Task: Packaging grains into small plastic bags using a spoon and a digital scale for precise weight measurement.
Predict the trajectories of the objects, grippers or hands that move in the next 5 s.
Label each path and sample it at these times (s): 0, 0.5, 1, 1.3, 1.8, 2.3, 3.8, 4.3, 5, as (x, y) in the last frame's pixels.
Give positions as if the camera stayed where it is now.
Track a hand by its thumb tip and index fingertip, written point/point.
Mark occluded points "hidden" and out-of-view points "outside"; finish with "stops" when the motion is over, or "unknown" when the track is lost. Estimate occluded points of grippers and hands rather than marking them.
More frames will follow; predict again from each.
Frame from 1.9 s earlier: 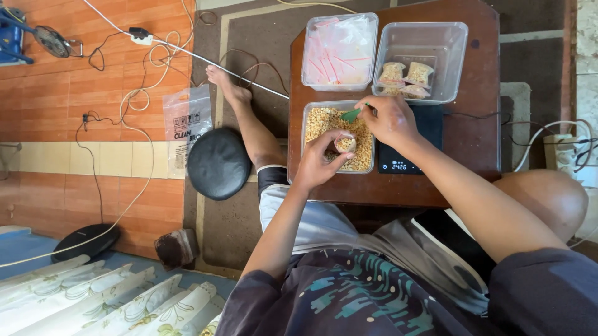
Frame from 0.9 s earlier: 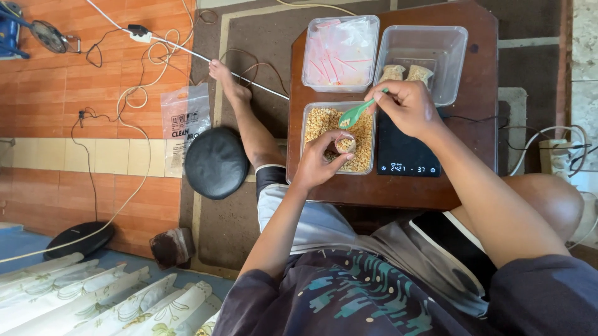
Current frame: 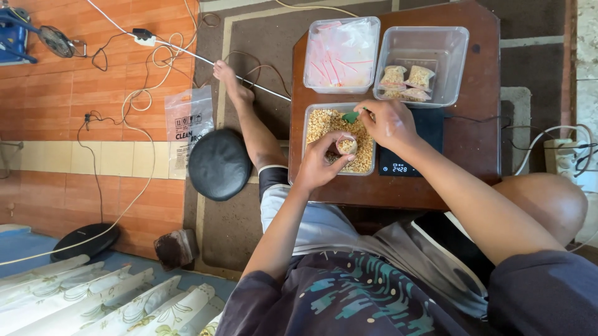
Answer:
right hand: (367, 109)/(358, 109) (374, 101)/(364, 100) (380, 93)/(367, 98) (374, 102)/(362, 108) (367, 108)/(359, 108) (370, 100)/(363, 104) (365, 105)/(357, 108) (369, 101)/(360, 102) (376, 97)/(364, 102)

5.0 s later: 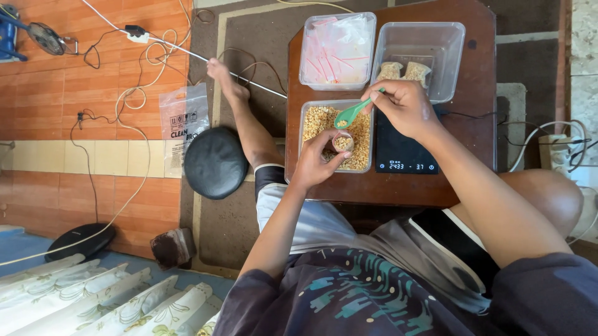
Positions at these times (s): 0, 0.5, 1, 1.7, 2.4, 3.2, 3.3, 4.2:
green plastic spoon: (354, 111) (354, 101) (348, 112) (356, 104) (347, 126) (343, 140) (344, 133) (345, 152)
small clear plastic bag of grains: (342, 143) (341, 141) (342, 141) (342, 143) (342, 142) (344, 150) (342, 149) (343, 155)
left hand: (350, 154)/(344, 137) (350, 151)/(345, 134) (350, 152)/(346, 134) (350, 153)/(346, 135) (349, 153)/(343, 136) (340, 147)/(344, 134) (333, 143)/(344, 131) (363, 155)/(358, 151)
right hand: (374, 93)/(362, 98) (373, 86)/(361, 92) (360, 105)/(354, 105) (374, 92)/(363, 99) (366, 107)/(356, 116) (347, 124)/(344, 134) (358, 114)/(349, 122) (345, 137)/(352, 148)

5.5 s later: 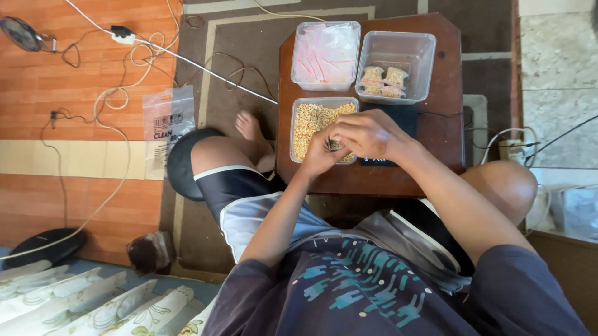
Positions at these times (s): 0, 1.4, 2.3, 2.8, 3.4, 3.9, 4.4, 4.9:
green plastic spoon: (333, 144) (315, 135) (315, 138) (362, 107) (332, 112) (347, 108) (359, 112) (346, 113)
right hand: (338, 130)/(339, 137) (322, 128)/(322, 140) (319, 136)/(317, 142) (380, 101)/(370, 109) (339, 108)/(340, 108) (357, 102)/(350, 101) (369, 101)/(363, 106) (359, 104)/(354, 113)

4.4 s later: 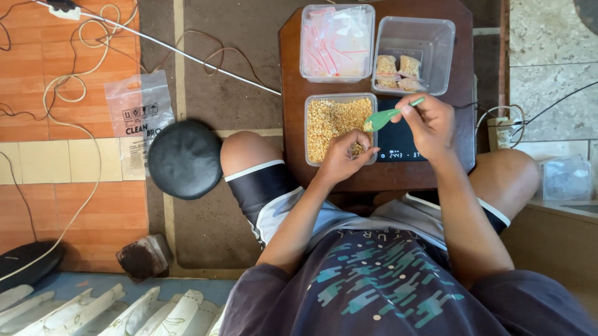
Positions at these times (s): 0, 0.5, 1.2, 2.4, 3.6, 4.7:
green plastic spoon: (389, 115) (388, 120) (354, 105) (370, 138) (364, 105) (364, 143)
right hand: (401, 103)/(394, 108) (403, 110)/(396, 119) (363, 100)/(361, 103) (390, 127)/(379, 137) (381, 96)/(371, 98) (379, 135)/(374, 146)

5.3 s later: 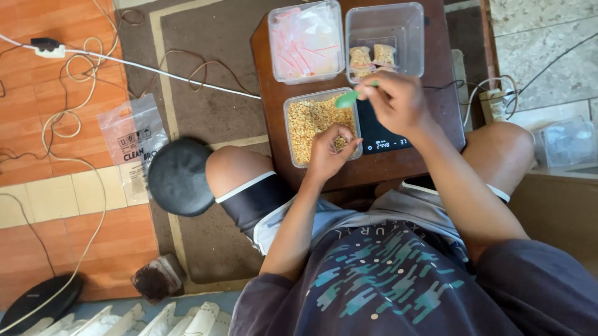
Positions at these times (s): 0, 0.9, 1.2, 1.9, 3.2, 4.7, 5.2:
green plastic spoon: (349, 98) (346, 98) (353, 97) (339, 142) (356, 97) (332, 103) (342, 97)
left hand: (360, 140)/(352, 140) (362, 143)/(353, 142) (361, 141)/(352, 141) (356, 142)/(351, 140) (359, 141)/(351, 140) (341, 131)/(338, 133) (343, 133)/(337, 133)
right hand: (364, 86)/(356, 93) (361, 87)/(350, 92) (371, 85)/(360, 89) (350, 129)/(347, 142) (373, 81)/(361, 85) (340, 91)/(340, 98) (357, 83)/(347, 89)

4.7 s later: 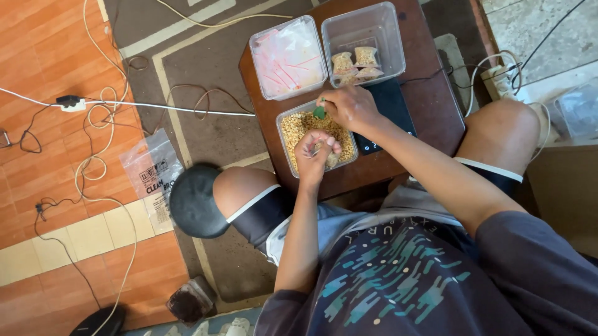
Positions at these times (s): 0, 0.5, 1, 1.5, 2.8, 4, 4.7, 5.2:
green plastic spoon: (320, 112) (328, 104) (332, 125) (326, 147) (325, 104) (327, 107) (321, 118) (322, 113)
left hand: (331, 137)/(330, 139) (333, 139)/(329, 140) (346, 141)/(339, 140) (343, 144)/(340, 140) (309, 138)/(330, 134) (343, 144)/(333, 141) (338, 139)/(333, 137) (310, 138)/(312, 128)
right hand: (326, 99)/(327, 106) (340, 89)/(332, 96) (340, 109)/(335, 118) (338, 139)/(340, 146) (338, 97)/(329, 97) (342, 90)/(334, 97) (330, 105)/(325, 110) (326, 109)/(324, 99)

